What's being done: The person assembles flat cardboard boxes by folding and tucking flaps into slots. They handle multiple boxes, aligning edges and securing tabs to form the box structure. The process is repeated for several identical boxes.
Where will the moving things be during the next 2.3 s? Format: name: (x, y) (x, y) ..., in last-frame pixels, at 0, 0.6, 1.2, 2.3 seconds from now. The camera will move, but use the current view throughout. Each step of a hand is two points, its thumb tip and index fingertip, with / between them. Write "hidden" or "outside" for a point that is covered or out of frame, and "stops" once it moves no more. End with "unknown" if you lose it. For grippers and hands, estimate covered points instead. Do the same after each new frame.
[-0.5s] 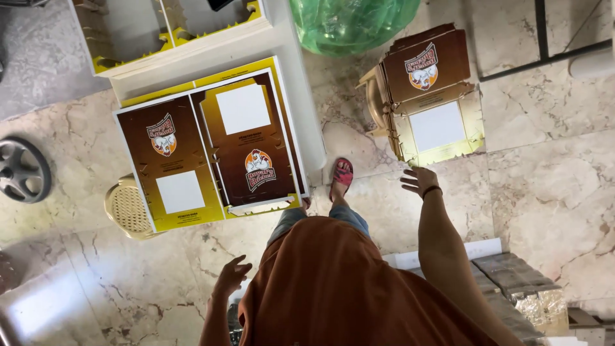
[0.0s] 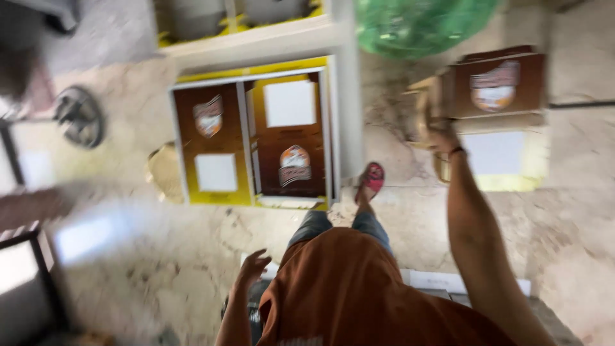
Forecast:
brown and yellow printed cardboard sheet: (250, 139) (250, 139) (235, 143) (256, 157)
left hand: (271, 256)/(266, 248) (195, 200)/(184, 206) (188, 203)/(186, 190) (267, 192)/(255, 159)
right hand: (427, 142)/(425, 125) (343, 206)/(339, 201) (246, 195)/(251, 195) (258, 204)/(260, 216)

